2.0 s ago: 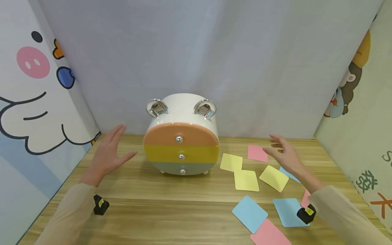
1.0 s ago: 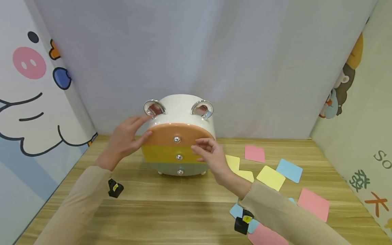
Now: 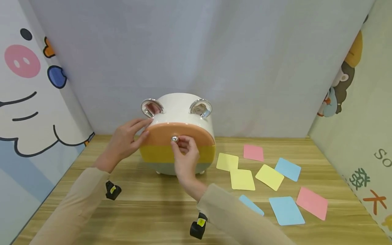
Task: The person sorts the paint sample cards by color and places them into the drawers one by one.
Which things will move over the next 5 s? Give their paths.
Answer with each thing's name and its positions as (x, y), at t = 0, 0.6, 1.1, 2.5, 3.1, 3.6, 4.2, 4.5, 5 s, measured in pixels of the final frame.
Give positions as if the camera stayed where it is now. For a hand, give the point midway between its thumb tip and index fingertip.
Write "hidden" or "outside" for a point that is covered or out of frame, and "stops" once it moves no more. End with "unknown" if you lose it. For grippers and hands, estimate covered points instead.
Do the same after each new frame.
orange drawer with silver knob: (177, 133) (176, 134) (176, 134) (174, 153) stops
right hand: (174, 138) (172, 138) (173, 139) (170, 165) (169, 164) (180, 166) (234, 165) (241, 172) (240, 176)

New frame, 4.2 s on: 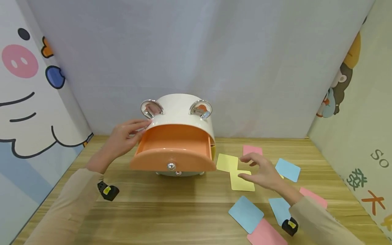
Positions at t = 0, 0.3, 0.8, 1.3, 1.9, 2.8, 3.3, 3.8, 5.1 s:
yellow paint sample card: (241, 182) (241, 182) (241, 180) (241, 180) (249, 167) (231, 127) (199, 135) (189, 136) (193, 148)
right hand: (234, 166) (240, 173) (239, 176) (240, 178) (247, 165) (231, 129) (201, 135) (193, 136) (200, 137)

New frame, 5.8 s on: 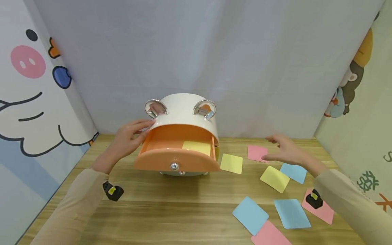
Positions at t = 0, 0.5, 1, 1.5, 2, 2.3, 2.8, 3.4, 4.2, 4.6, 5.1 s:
yellow paint sample card: (275, 179) (273, 178) (272, 177) (271, 160) (254, 135) (227, 125) (182, 127) (167, 133) (170, 146) stops
right hand: (257, 146) (267, 173) (267, 175) (266, 159) (249, 135) (224, 127) (184, 127) (169, 132) (171, 132) (193, 134) (232, 142)

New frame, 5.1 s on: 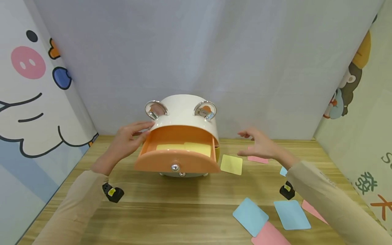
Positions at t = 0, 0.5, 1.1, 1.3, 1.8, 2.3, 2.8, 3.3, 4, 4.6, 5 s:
yellow paint sample card: (232, 165) (232, 165) (232, 164) (231, 164) (232, 165) (232, 165) (239, 159) (252, 134) (215, 133) (190, 143) (192, 145)
right hand: (232, 143) (235, 159) (232, 163) (232, 163) (232, 163) (233, 160) (241, 152) (255, 129) (222, 126) (198, 138) (199, 141)

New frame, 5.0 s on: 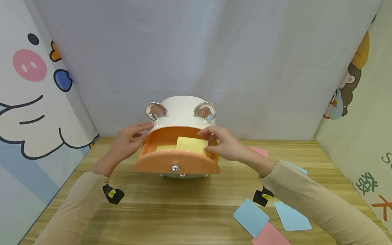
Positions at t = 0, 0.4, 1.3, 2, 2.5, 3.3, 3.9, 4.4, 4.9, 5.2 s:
orange drawer with silver knob: (176, 155) (176, 155) (176, 155) (176, 155) (176, 152) (178, 147) (180, 139) stops
right hand: (199, 141) (204, 136) (188, 171) (177, 170) (176, 165) (179, 154) (180, 144) (181, 142) (184, 154) (184, 160)

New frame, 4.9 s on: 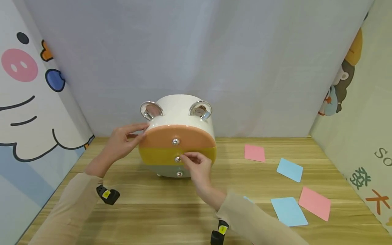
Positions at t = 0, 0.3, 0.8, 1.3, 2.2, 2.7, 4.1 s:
yellow drawer with silver knob: (177, 157) (177, 157) (177, 156) (178, 155) (176, 155) (175, 158) (174, 172)
right hand: (180, 153) (180, 159) (177, 158) (177, 155) (176, 156) (176, 160) (175, 178)

